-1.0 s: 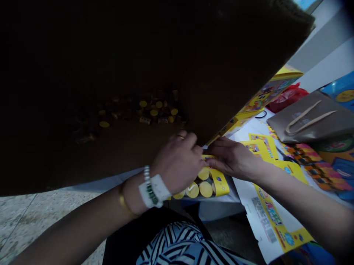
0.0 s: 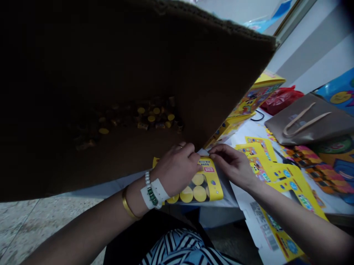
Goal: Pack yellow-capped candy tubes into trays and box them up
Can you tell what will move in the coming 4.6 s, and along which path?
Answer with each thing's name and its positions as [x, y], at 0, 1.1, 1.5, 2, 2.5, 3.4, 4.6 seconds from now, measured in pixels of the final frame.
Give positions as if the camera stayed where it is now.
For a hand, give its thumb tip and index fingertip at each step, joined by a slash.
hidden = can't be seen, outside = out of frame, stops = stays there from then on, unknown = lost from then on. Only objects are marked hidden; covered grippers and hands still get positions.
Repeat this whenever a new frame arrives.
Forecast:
yellow windowed candy box: [198, 184] [188, 184] [185, 179] [190, 189] [232, 214] [271, 134] [271, 134]
yellow windowed carton with white interior: [274, 210] [274, 210] [274, 210] [274, 210] [274, 210] [274, 210] [266, 207]
left hand: [201, 165]/[195, 161] [195, 158]/[203, 156] [163, 156]/[168, 158] [193, 208]/[188, 162] [144, 189]/[148, 173] [255, 247]/[239, 221] [222, 196]/[231, 212]
right hand: [212, 155]/[209, 153] [204, 198]/[205, 147] [205, 197]/[201, 150] [205, 219]/[189, 171] [256, 235]/[244, 184] [265, 151]/[290, 133] [228, 220]/[234, 206]

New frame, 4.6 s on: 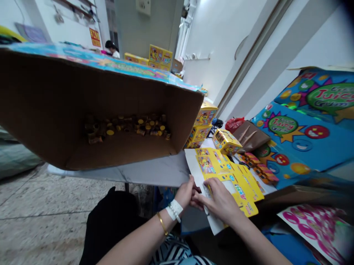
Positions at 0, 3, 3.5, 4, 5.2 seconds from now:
yellow windowed carton with white interior: [218, 179] [83, 255] [66, 241] [85, 244] [92, 243]
left hand: [193, 174]/[201, 191] outside/[117, 255] outside/[100, 252] unknown
right hand: [198, 194]/[203, 187] [69, 207]/[72, 194] outside/[53, 211] [102, 219]/[94, 220] [95, 263]/[88, 237]

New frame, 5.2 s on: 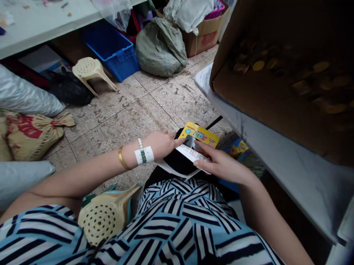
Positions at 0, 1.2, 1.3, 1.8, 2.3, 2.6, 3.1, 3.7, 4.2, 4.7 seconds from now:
yellow windowed carton with white interior: [192, 147] [184, 156] [184, 155] [181, 157] [183, 157] [184, 156] [183, 157] [187, 158] [186, 156] [181, 151]
left hand: [172, 149]/[185, 141] [179, 148]/[186, 151] [171, 142]/[181, 153] [155, 153]/[164, 140] [170, 163]/[161, 140] [170, 158]/[159, 141] [166, 158]/[162, 144] [182, 175]/[169, 147] [179, 163]/[165, 142] [164, 155]/[168, 144]
right hand: [194, 162]/[192, 142] [218, 170]/[202, 149] [225, 181]/[204, 149] [194, 170]/[207, 138] [192, 172]/[204, 142] [193, 163]/[209, 144] [198, 196]/[196, 183] [195, 175]/[203, 185] [195, 175]/[207, 158] [194, 179]/[203, 146]

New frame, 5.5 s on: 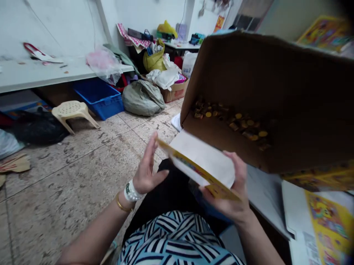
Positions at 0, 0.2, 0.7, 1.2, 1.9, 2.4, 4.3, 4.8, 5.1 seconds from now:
yellow windowed carton with white interior: [200, 165] [211, 146] [208, 137] [173, 138] [156, 140] [187, 142] [201, 171] [199, 167] [200, 166]
left hand: [169, 172]/[157, 138] [203, 148]/[202, 124] [194, 131]/[192, 128] [135, 128]/[158, 117] [148, 131]/[144, 122] [166, 137]/[180, 132] [171, 159]/[184, 154] [175, 155]/[191, 148] [178, 155]/[190, 149]
right hand: [201, 186]/[226, 158] [206, 164]/[237, 147] [197, 156]/[236, 141] [166, 169]/[214, 130] [160, 146]/[170, 90] [198, 117]/[195, 114] [210, 150]/[200, 143] [204, 113]/[205, 103] [205, 123]/[206, 121]

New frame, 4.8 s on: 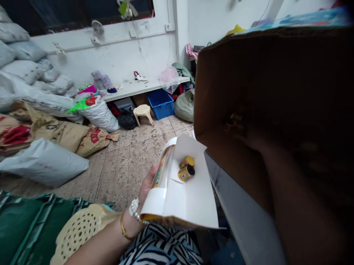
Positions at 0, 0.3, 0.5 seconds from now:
right hand: [235, 129]/[242, 116] [235, 141]/[237, 138] [226, 140]/[226, 137]

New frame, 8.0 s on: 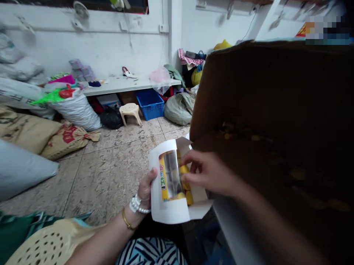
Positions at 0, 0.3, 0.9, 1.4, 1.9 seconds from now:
yellow windowed carton with white interior: [174, 181] [174, 182] [174, 176] [176, 181] [180, 177]
yellow-capped candy tube: [189, 197] [186, 195] [185, 196] [193, 193] [196, 191]
yellow-capped candy tube: [177, 199] [176, 197] [175, 198] [183, 195] [185, 196]
yellow-capped candy tube: [181, 172] [173, 179] [172, 179] [177, 180] [183, 180]
yellow-capped candy tube: hidden hidden [218, 144] [177, 162] [187, 161]
left hand: [156, 170]/[172, 167] [154, 172]/[167, 170] [153, 166]/[169, 160] [159, 168]/[173, 166] [160, 159]/[175, 157]
right hand: [182, 178]/[180, 171] [206, 144]/[206, 137] [216, 143]/[212, 144] [176, 169]/[172, 159] [186, 167]/[183, 161]

